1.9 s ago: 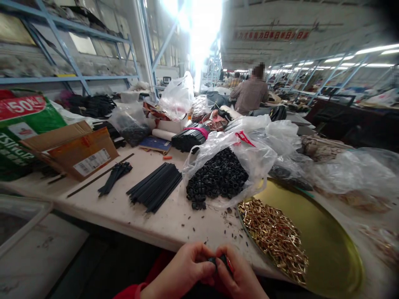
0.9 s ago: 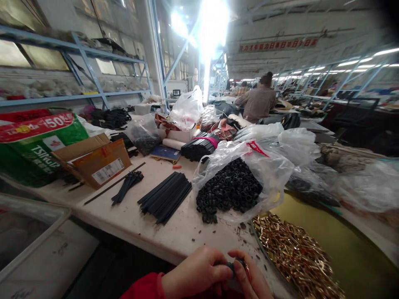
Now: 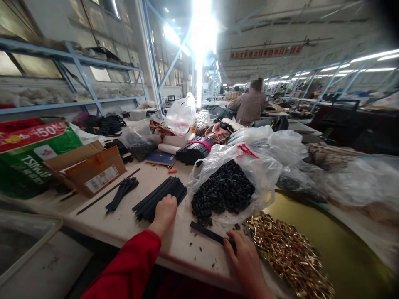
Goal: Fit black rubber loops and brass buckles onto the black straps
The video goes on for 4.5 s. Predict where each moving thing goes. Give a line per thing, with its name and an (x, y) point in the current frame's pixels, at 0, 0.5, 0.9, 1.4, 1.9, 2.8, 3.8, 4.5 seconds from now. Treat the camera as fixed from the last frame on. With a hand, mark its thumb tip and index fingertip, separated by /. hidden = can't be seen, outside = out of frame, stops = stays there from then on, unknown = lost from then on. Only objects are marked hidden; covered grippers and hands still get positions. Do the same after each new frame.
black strap: hidden (201, 258) (212, 261) (222, 276) (202, 242) (202, 290) (234, 266) (233, 269)
black rubber loop: hidden hidden hidden (240, 246) (238, 274) (234, 267) hidden hidden
left hand: (174, 202)/(177, 204) (207, 232)/(209, 237) (220, 247)/(219, 249) (227, 269)/(232, 259) (200, 232)/(191, 222) (223, 269)/(223, 269) (236, 271)/(231, 252) (236, 270)/(240, 278)
right hand: (227, 241)/(227, 236) (242, 216)/(237, 214) (239, 213)/(241, 215) (242, 242)/(237, 237) (241, 274)/(242, 271) (240, 266)/(236, 258) (238, 274)/(236, 244) (266, 238)/(261, 240)

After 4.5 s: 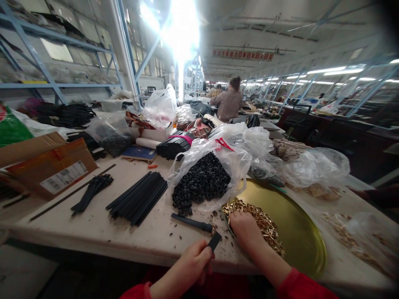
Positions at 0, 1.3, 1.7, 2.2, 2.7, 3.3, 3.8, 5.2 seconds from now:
black strap: (208, 250) (201, 255) (204, 254) (198, 263) (192, 240) (189, 226) (183, 232) (196, 218)
brass buckle: hidden (211, 244) (204, 251) (204, 256) (197, 233) (190, 222) hidden hidden
left hand: (211, 250)/(214, 256) (206, 257)/(208, 259) (208, 254)/(204, 262) (208, 266)/(202, 271) (201, 239)/(197, 246) (196, 222)/(195, 226) (192, 227)/(189, 233) unknown
right hand: (238, 219)/(233, 222) (213, 244)/(214, 247) (212, 245)/(209, 252) (209, 257)/(209, 261) (201, 236)/(202, 238) (213, 195)/(208, 195) (210, 200)/(205, 201) (213, 236)/(211, 230)

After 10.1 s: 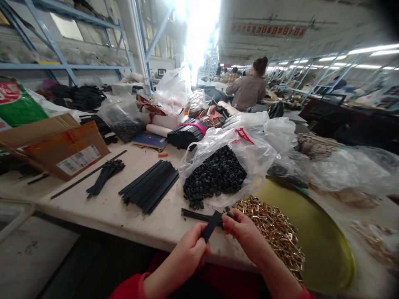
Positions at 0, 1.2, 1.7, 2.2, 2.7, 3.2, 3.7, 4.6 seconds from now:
black strap: (204, 238) (221, 247) (218, 241) (217, 237) (216, 239) (213, 254) (210, 260) (208, 258)
brass buckle: hidden hidden hidden hidden (232, 236) (229, 244) (226, 251) (223, 250)
left hand: (206, 240)/(214, 234) (222, 243)/(223, 236) (220, 237)/(219, 247) (228, 238)/(225, 243) (221, 238)/(222, 245) (218, 256)/(220, 267) (216, 260)/(217, 273) (215, 259)/(214, 270)
right hand: (224, 217)/(229, 223) (236, 234)/(232, 240) (254, 211)/(249, 215) (233, 237)/(231, 244) (227, 240)/(226, 231) (234, 245)/(233, 240) (232, 254)/(229, 245) (228, 254)/(219, 245)

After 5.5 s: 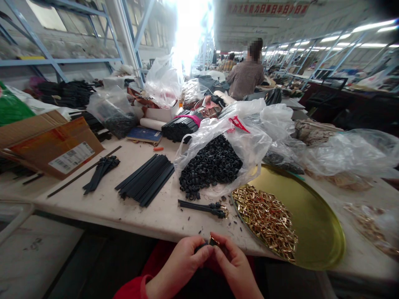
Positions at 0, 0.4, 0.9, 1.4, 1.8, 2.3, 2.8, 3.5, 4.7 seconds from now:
black strap: (202, 248) (203, 252) (189, 256) (202, 247) (200, 247) (201, 245) (202, 243) (203, 248) (199, 219)
left hand: (213, 247)/(210, 259) (210, 250)/(211, 259) (209, 250)/(214, 258) (213, 246)/(216, 253) (211, 251)/(211, 255) (211, 248)/(211, 255) (211, 243)/(209, 253) (211, 250)/(207, 256) (205, 218)/(203, 224)
right hand: (213, 248)/(210, 237) (216, 242)/(214, 238) (220, 239)/(214, 234) (218, 238)/(215, 234) (216, 241)/(217, 242) (213, 241)/(214, 243) (218, 235)/(216, 241) (212, 242)/(213, 242) (217, 184)/(213, 183)

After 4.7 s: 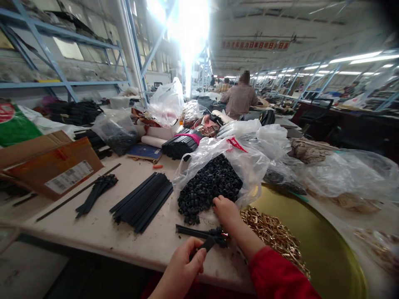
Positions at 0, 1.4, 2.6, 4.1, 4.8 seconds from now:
black strap: (199, 251) (197, 279) (207, 296) (191, 242) (191, 242)
black strap: hidden hidden hidden (190, 270) (174, 263)
brass buckle: hidden (205, 269) (224, 286) hidden hidden
black rubber loop: hidden (213, 274) (212, 295) hidden hidden
black rubber loop: hidden hidden hidden (206, 220) (204, 229)
left hand: (206, 249)/(204, 256) (206, 276)/(205, 262) outside/(217, 291) (195, 271)/(198, 271) (178, 248)/(179, 238)
right hand: (218, 206)/(213, 205) (227, 265)/(212, 270) (216, 292)/(207, 292) (206, 217)/(204, 224) (203, 228)/(204, 223)

